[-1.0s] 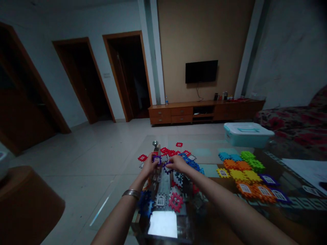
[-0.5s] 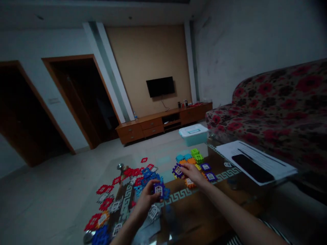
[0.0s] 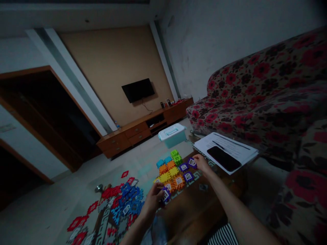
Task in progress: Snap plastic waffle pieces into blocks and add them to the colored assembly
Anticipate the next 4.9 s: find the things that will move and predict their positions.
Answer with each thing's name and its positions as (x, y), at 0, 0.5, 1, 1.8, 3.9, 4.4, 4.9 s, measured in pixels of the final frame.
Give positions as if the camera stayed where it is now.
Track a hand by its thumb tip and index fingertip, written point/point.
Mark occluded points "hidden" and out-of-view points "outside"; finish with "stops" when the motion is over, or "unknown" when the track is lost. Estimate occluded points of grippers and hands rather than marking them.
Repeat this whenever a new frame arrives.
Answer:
purple waffle piece with white window: (166, 195) (177, 181) (182, 164) (184, 161) hidden hidden hidden
purple waffle piece with white window: (174, 173) (193, 164) (192, 162) (191, 157) (185, 171) stops
left hand: (167, 189)/(163, 186) (178, 190)/(176, 175) (185, 168)/(182, 160) (184, 166)/(183, 157) unknown

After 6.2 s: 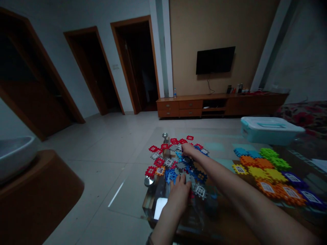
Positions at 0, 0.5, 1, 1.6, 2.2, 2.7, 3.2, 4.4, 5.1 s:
purple waffle piece with white window: hidden hidden hidden (212, 177) (270, 169) (308, 188) (314, 194) stops
left hand: (190, 201)/(192, 185) (173, 186)/(178, 181) (171, 188)/(173, 178) (211, 176)/(204, 170) (247, 187)/(234, 180) (243, 194)/(235, 191) (207, 190)/(207, 180) (191, 182)/(189, 169) (192, 178)/(191, 166)

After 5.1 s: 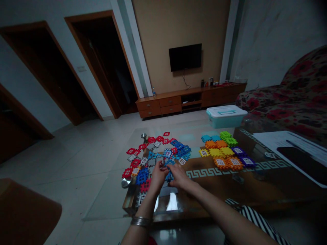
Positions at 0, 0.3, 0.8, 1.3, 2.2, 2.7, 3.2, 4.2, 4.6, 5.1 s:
small stack of blue waffle pieces: (170, 176) (177, 179) (215, 181) (222, 184) (215, 183) (205, 184) (203, 187) (229, 178) (225, 175) (215, 174)
blue waffle piece: hidden hidden (188, 179) (200, 185) (200, 187) (198, 186) hidden hidden hidden hidden
blue waffle piece with white window: hidden hidden hidden hidden hidden hidden hidden (168, 151) (164, 147) (214, 170)
left hand: (165, 171)/(164, 161) (166, 171)/(170, 164) (184, 189)/(187, 184) (196, 194)/(200, 178) (201, 194)/(197, 183) (197, 196)/(198, 172) (198, 196)/(197, 172) (166, 156)/(166, 156) (164, 150)/(165, 151) (212, 167)/(208, 168)
right hand: (170, 186)/(167, 168) (178, 189)/(175, 173) (217, 189)/(214, 174) (230, 195)/(220, 181) (216, 180)/(209, 179) (206, 182)/(200, 179) (206, 197)/(200, 187) (235, 186)/(229, 178) (230, 181)/(225, 174) (222, 180)/(210, 165)

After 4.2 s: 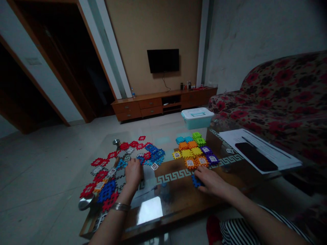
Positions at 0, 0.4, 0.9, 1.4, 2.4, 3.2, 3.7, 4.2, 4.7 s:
small stack of blue waffle pieces: (197, 180) (193, 178) (181, 179) (185, 174) (195, 179) (197, 179) stops
blue waffle piece with white window: (140, 160) (134, 156) (181, 176) (184, 172) hidden hidden hidden hidden hidden
left hand: (138, 165)/(138, 165) (133, 159)/(135, 160) (179, 173)/(176, 174) (185, 177)/(180, 178) (191, 190)/(189, 179) (196, 190)/(194, 179) (195, 190)/(192, 181) (185, 189)/(183, 180) (163, 185)/(161, 177)
right hand: (201, 187)/(197, 180) (197, 183)/(193, 177) (188, 185)/(177, 171) (191, 179)/(183, 172) (203, 185)/(194, 176) (204, 187)/(194, 174) (204, 185)/(192, 175) (197, 177)/(187, 168) (147, 151)/(152, 147)

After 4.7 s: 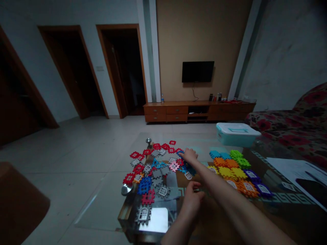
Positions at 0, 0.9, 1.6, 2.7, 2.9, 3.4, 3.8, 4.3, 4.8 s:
dark blue waffle pieces: (181, 154) (179, 172) (215, 176) (220, 195) (241, 192) (244, 200) stops
bunch of blue waffle pieces: hidden hidden (192, 165) (192, 165) (192, 165) (192, 165) (192, 165) (189, 166) (185, 172)
left hand: (204, 196)/(200, 186) (178, 171)/(175, 172) (200, 180)/(193, 179) (218, 198)/(212, 192) (224, 203)/(215, 196) (226, 214)/(216, 205) (223, 217)/(215, 206) (195, 199)/(199, 194) (177, 184)/(179, 173)
right hand: (180, 154)/(185, 152) (182, 176)/(176, 166) (211, 173)/(208, 169) (224, 203)/(215, 192) (245, 201)/(235, 191) (251, 212)/(241, 200) (254, 214)/(241, 198) (195, 175)/(188, 163) (189, 176)/(185, 176)

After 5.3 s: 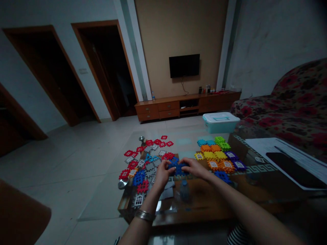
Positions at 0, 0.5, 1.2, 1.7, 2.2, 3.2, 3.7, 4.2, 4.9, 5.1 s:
bunch of blue waffle pieces: (178, 167) (184, 171) (187, 173) (244, 172) (237, 176) (236, 178) stops
blue square waffle piece: hidden (175, 161) (175, 161) (176, 159) (177, 157) (183, 164) (185, 180) (186, 182) (190, 170) (193, 175)
dark blue square waffle piece: (139, 178) (139, 178) (139, 178) (139, 178) (139, 178) (139, 178) (139, 178) (154, 176) (180, 175) (181, 175)
right hand: (183, 169)/(179, 166) (186, 164)/(184, 164) (190, 185)/(186, 176) (248, 178)/(239, 169) (243, 185)/(233, 174) (216, 165)/(216, 166) (187, 188)/(184, 177) (186, 187)/(184, 177) (189, 179)/(186, 164) (194, 184)/(189, 167)

